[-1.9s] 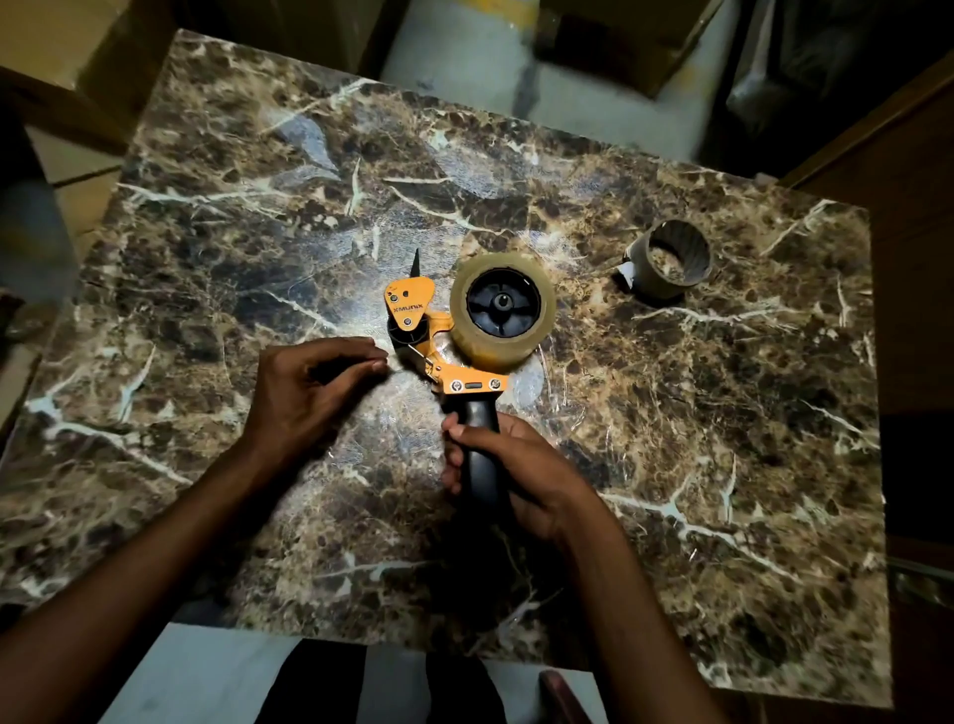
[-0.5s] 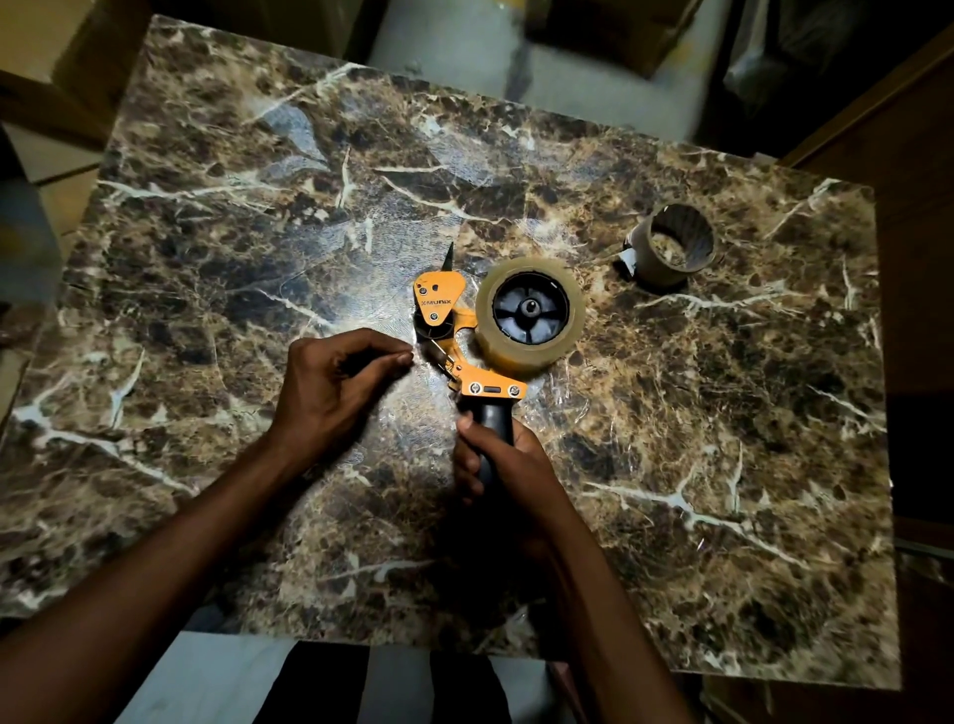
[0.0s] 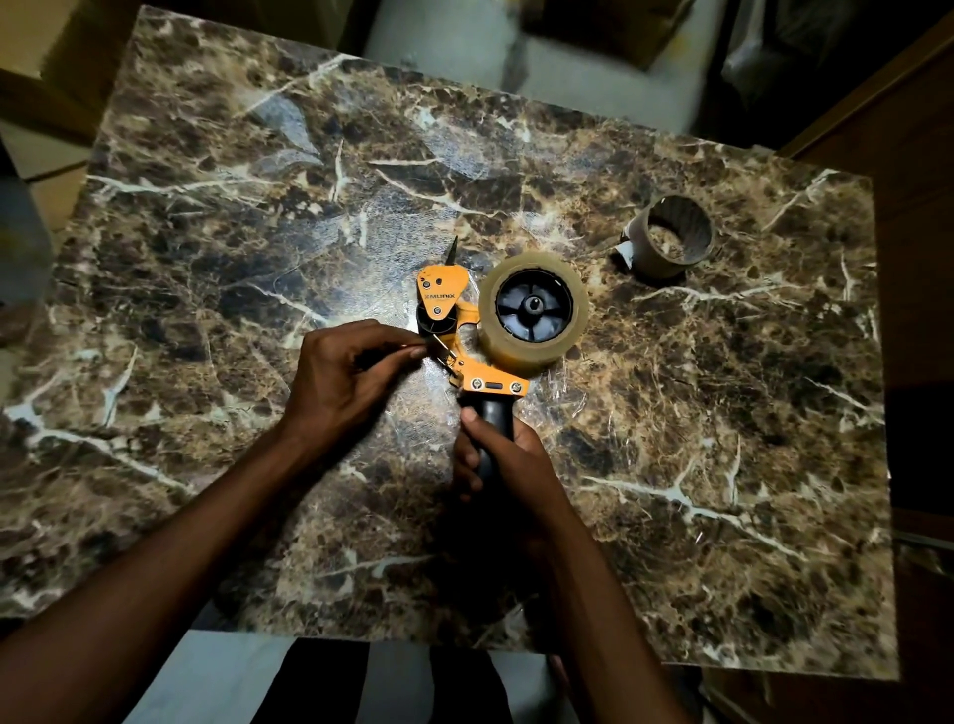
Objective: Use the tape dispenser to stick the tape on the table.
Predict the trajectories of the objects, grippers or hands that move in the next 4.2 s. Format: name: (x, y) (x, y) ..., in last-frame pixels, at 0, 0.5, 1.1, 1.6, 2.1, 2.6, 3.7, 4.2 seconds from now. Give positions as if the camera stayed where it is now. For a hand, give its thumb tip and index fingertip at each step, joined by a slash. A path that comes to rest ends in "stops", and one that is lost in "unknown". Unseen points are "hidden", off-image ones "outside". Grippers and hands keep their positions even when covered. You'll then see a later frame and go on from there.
orange tape dispenser with clear tape roll: (493, 348) (498, 353) (530, 350) (536, 354) (542, 365) (544, 366) (532, 399) (571, 473)
left hand: (420, 352)/(424, 342) (410, 358)/(423, 346) (432, 353)/(432, 346) (406, 309)/(426, 336) (421, 334)/(424, 335) (437, 336)/(446, 330) (423, 355)/(430, 341) (435, 365)/(443, 363)
right hand: (456, 413)/(466, 431) (468, 423)/(479, 439) (489, 411)/(491, 412) (494, 422)/(499, 427) (498, 436)/(508, 442) (497, 437)/(504, 439) (494, 481)/(506, 478) (538, 554)/(535, 546)

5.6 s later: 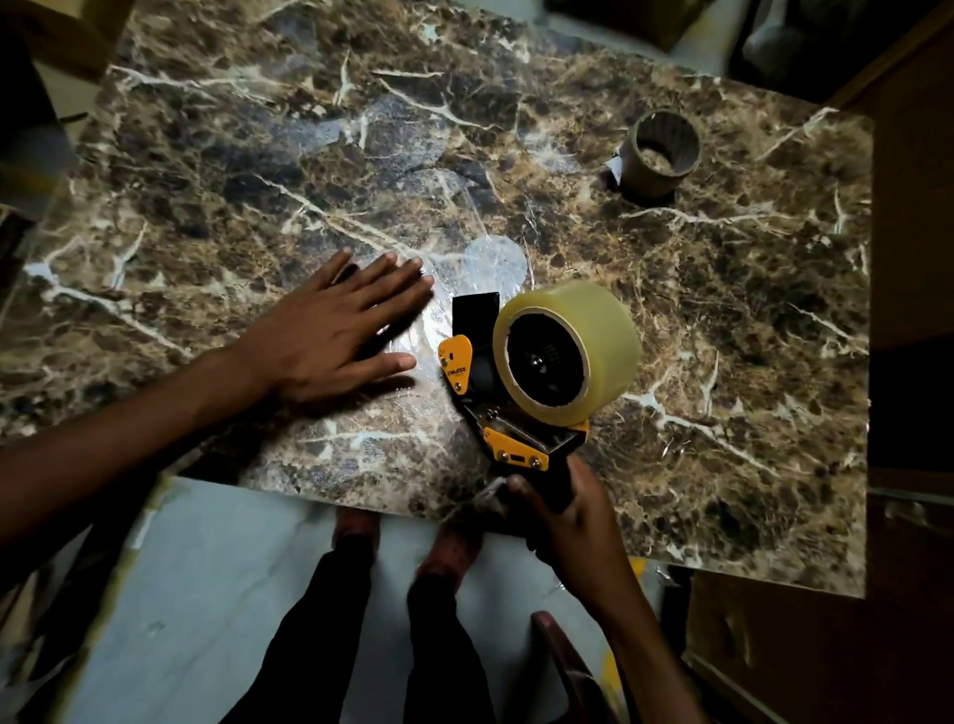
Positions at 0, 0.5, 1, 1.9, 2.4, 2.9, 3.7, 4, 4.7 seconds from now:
orange tape dispenser with clear tape roll: (531, 396) (531, 398) (543, 397) (537, 400) (533, 402) (551, 425) (618, 519) (641, 554) (681, 612)
left hand: (416, 354)/(433, 273) (414, 362)/(438, 306) (413, 349)/(438, 304) (409, 365)/(445, 309) (423, 399)/(448, 308) (437, 424)/(465, 331) (473, 498)/(518, 399) (487, 526)/(530, 425) (534, 616)/(584, 508)
right hand: (511, 474)/(513, 442) (515, 472)/(509, 450) (523, 472)/(518, 459) (523, 475)/(520, 461) (521, 475)/(520, 466) (540, 504)/(548, 485) (600, 599)/(613, 590) (635, 642)/(629, 614) (674, 700)/(669, 680)

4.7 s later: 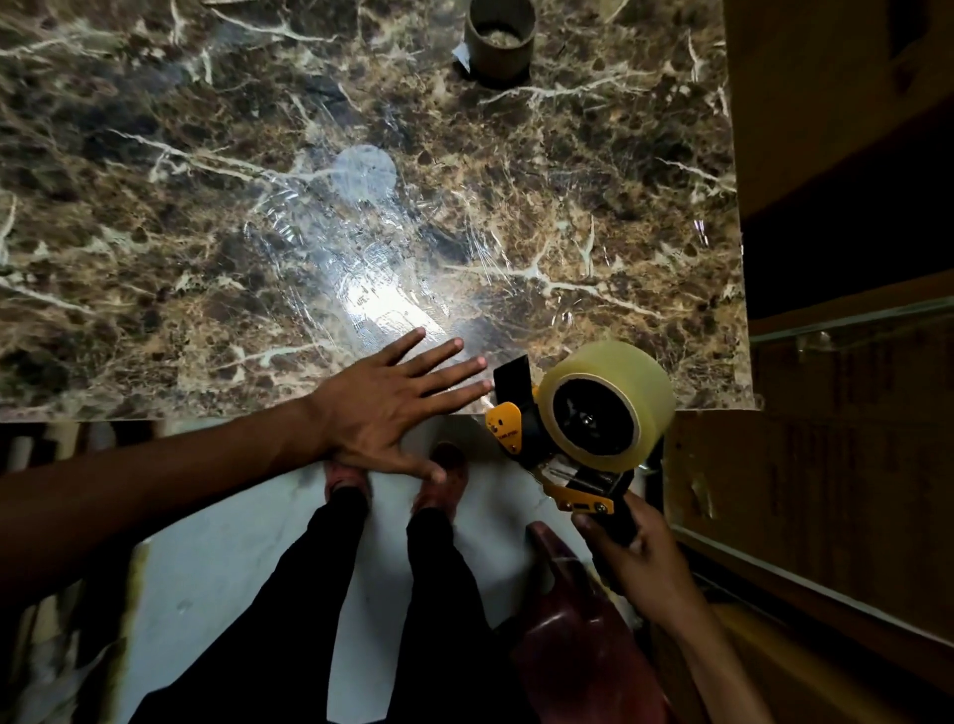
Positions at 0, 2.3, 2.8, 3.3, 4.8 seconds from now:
orange tape dispenser with clear tape roll: (578, 445) hidden hidden (549, 505) hidden

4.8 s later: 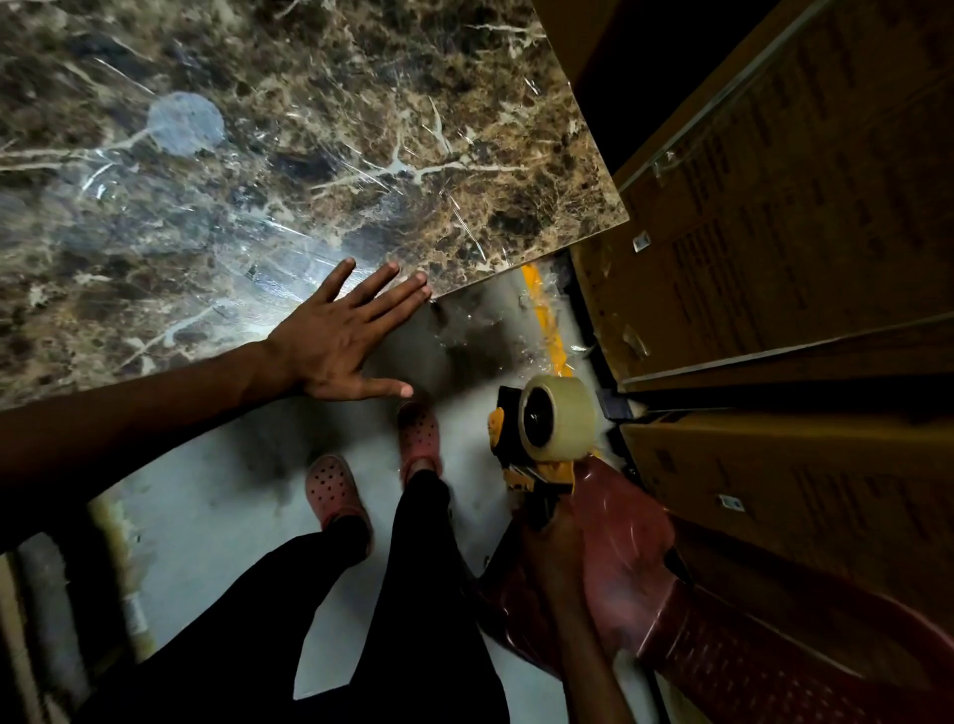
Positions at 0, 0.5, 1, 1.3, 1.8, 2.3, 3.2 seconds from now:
orange tape dispenser with clear tape roll: hidden hidden (523, 282) (452, 167) (412, 110) stops
left hand: (411, 387)/(421, 284) (414, 388)/(423, 281) (370, 313)/(350, 200) (332, 262)/(293, 153) (314, 220)/(257, 125) (320, 208)/(260, 122) (301, 199)/(233, 117)

